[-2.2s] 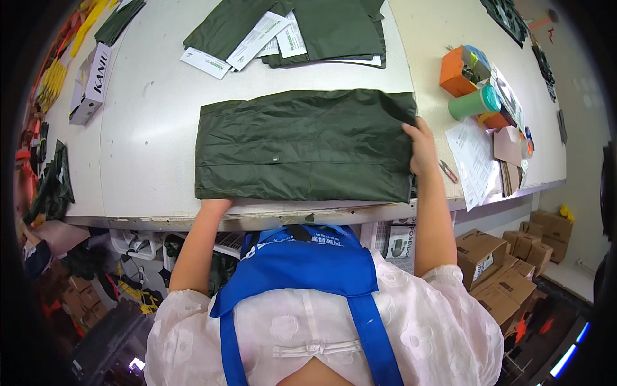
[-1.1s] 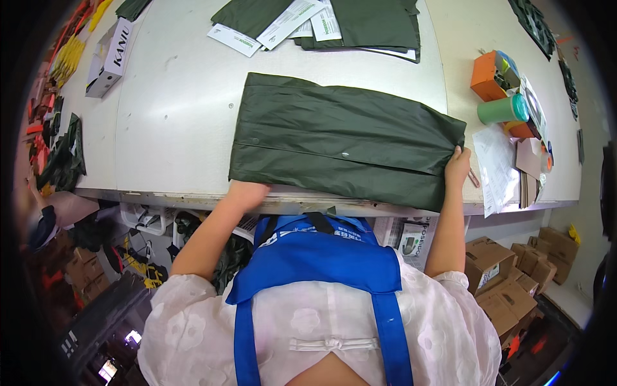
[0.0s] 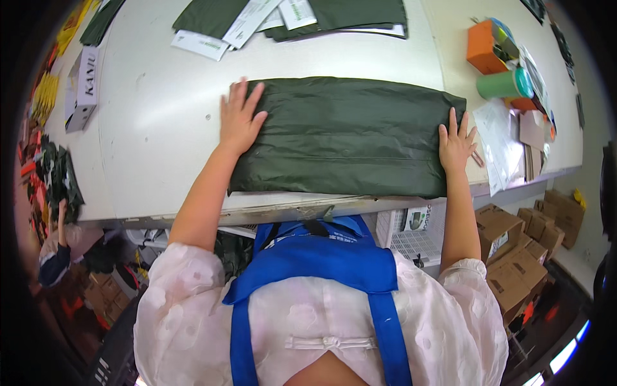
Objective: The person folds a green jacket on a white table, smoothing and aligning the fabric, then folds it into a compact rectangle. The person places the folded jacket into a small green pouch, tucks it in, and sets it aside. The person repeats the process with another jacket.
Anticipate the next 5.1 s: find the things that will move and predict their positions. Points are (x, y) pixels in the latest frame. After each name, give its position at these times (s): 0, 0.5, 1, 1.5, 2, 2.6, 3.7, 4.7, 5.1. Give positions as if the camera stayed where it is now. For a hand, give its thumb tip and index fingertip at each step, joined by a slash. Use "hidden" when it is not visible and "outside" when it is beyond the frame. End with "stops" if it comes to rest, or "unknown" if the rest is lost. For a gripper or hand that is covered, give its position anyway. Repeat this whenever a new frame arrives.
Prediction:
green jacket: (347, 137) (345, 141) (381, 147) (424, 148) (415, 149) (367, 121) (365, 138) (365, 138) (353, 138)
left hand: (263, 112)/(260, 86) (245, 152)/(227, 131) (367, 159)/(336, 93) (377, 194)/(369, 140) (358, 168)/(337, 142) (332, 155)/(326, 138) (354, 181)/(347, 156) (326, 178)/(314, 167) (304, 155)/(313, 152)
right hand: (443, 127)/(457, 110) (429, 152)/(449, 136) (364, 134)/(352, 117) (380, 148)/(372, 135) (458, 164)/(452, 161) (393, 169)/(380, 156) (387, 203)/(385, 195) (418, 112)/(419, 105) (404, 109)/(403, 110)

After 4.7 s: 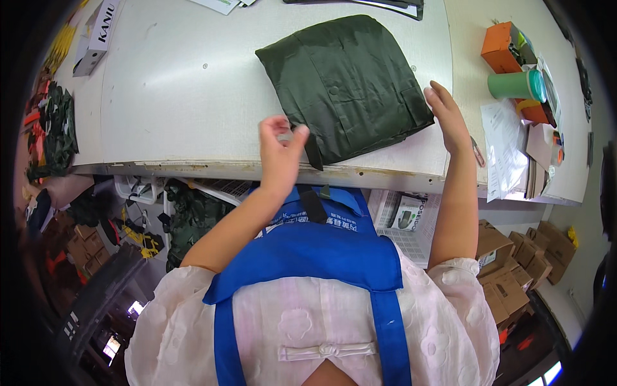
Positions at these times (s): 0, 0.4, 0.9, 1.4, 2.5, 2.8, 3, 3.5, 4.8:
green jacket: (345, 90) (342, 89) (338, 93) (308, 86) (266, 129) (291, 99) (289, 94) (341, 73) (283, 53)
green pouch with white label card: outside outside outside outside outside outside outside (211, 75) (210, 76)
left hand: (311, 138)/(301, 127) (293, 111)/(305, 114) (306, 118)/(319, 118) (333, 130)/(333, 122) (264, 87)/(264, 63) (266, 4)/outside outside (223, 156)/(219, 137) (213, 118)/(199, 112)
right hand: (421, 90)/(425, 87) (406, 82)/(407, 89) (396, 101)/(390, 107) (349, 140)/(375, 91) (354, 172)/(351, 142) (359, 154)/(366, 127) (356, 152)/(362, 124) (388, 132)/(395, 110) (342, 84)/(334, 76)

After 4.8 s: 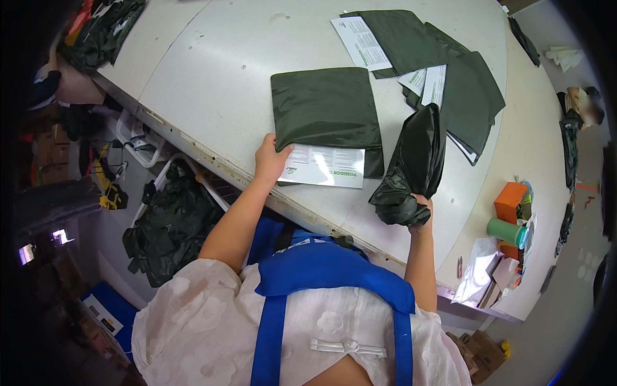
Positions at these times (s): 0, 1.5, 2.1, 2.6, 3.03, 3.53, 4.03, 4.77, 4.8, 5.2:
green jacket: (413, 166) (399, 142) (399, 144) (345, 198) (380, 179) (388, 176) (401, 180) (374, 197) (374, 198) (391, 205)
green pouch with white label card: (326, 121) (326, 108) (330, 106) (341, 103) (361, 110) (386, 112) (404, 117) (341, 139) (342, 140) (408, 150)
left hand: (295, 151)/(280, 134) (338, 185)/(337, 157) (335, 167)/(341, 145) (314, 134)/(344, 122) (334, 164)/(344, 155) (333, 159)/(328, 132) (358, 162)/(350, 161) (389, 154)/(389, 148) (392, 156)/(392, 150) (342, 190)/(352, 163)
right hand: (414, 195)/(408, 183) (400, 178)/(381, 168) (396, 179)/(379, 167) (390, 228)/(393, 209) (396, 210)/(402, 195) (400, 207)/(408, 193) (414, 211)/(423, 198) (385, 216)/(400, 178) (385, 216)/(398, 180) (403, 204)/(414, 186)

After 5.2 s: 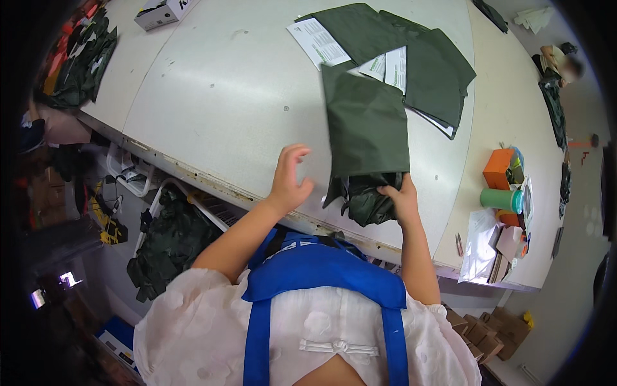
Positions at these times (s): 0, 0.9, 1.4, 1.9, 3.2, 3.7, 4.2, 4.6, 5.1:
green jacket: (369, 191) (360, 186) (347, 192) (343, 193) (336, 197) (344, 206) (338, 202) (345, 202) (343, 172)
green pouch with white label card: (367, 130) (360, 136) (352, 141) (348, 143) (342, 144) (347, 152) (345, 152) (346, 151) (358, 206)
left hand: (316, 184)/(320, 156) (334, 211)/(340, 188) (340, 202)/(350, 183) (325, 196)/(335, 171) (326, 197)/(311, 158) (327, 208)/(311, 166) (325, 212)/(310, 168) (309, 208)/(296, 191) (318, 169)/(311, 159)
right hand: (380, 188)/(389, 168) (373, 166)/(387, 153) (357, 175)/(367, 166) (360, 167)/(359, 164) (325, 158)/(330, 137) (346, 176)/(351, 155) (348, 204)/(355, 186) (380, 180)/(391, 175) (365, 171)/(376, 152)

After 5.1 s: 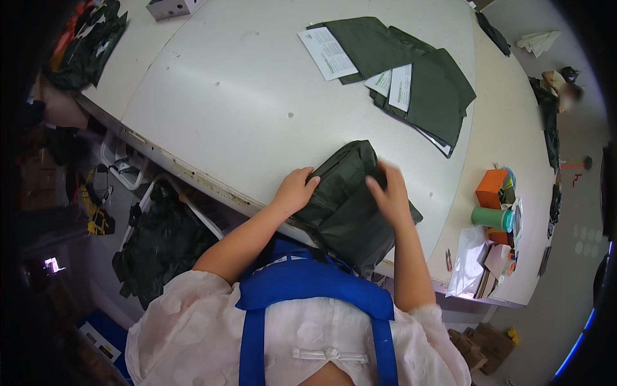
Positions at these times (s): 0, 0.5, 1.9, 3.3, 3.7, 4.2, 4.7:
green jacket: (342, 183) (361, 203) (350, 222) (367, 209) (362, 206) (357, 204) (352, 202)
green pouch with white label card: (355, 217) (361, 230) (365, 239) (361, 225) (360, 223) (364, 220) (373, 210)
left hand: (317, 178)/(311, 168) (346, 206)/(343, 195) (352, 210)/(350, 206) (356, 172)/(358, 168) (352, 175)/(351, 172) (348, 191)/(347, 189) (328, 199)/(333, 195)
right hand: (364, 184)/(376, 167) (373, 189)/(378, 169) (378, 209)/(379, 190) (378, 190)/(377, 176) (368, 184)/(367, 172) (367, 173)/(369, 159) (339, 241)/(352, 218)

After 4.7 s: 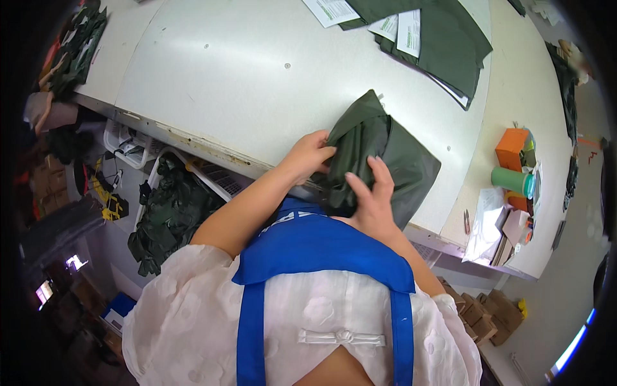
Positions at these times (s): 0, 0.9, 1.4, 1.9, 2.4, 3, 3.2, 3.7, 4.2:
green jacket: (362, 154) (352, 164) (349, 156) (364, 119) hidden hidden hidden hidden hidden
green pouch with white label card: (386, 164) (382, 148) (385, 145) (383, 150) (390, 156) (392, 166) (394, 165) (394, 159) (377, 173)
left hand: (335, 153)/(340, 147) (334, 158)/(330, 154) (330, 156)/(325, 141) (347, 138)/(340, 139) (361, 155)/(358, 151) (358, 155)/(358, 148) (357, 156)/(357, 149) (349, 176)/(348, 171) (332, 195)/(327, 195)
right hand: (347, 199)/(361, 172) (350, 173)/(341, 151) (342, 171)/(347, 139) (337, 183)/(347, 140) (355, 169)/(359, 134) (350, 205)/(347, 200) (357, 205)/(352, 201) (362, 176)/(365, 174) (385, 135)/(388, 132)

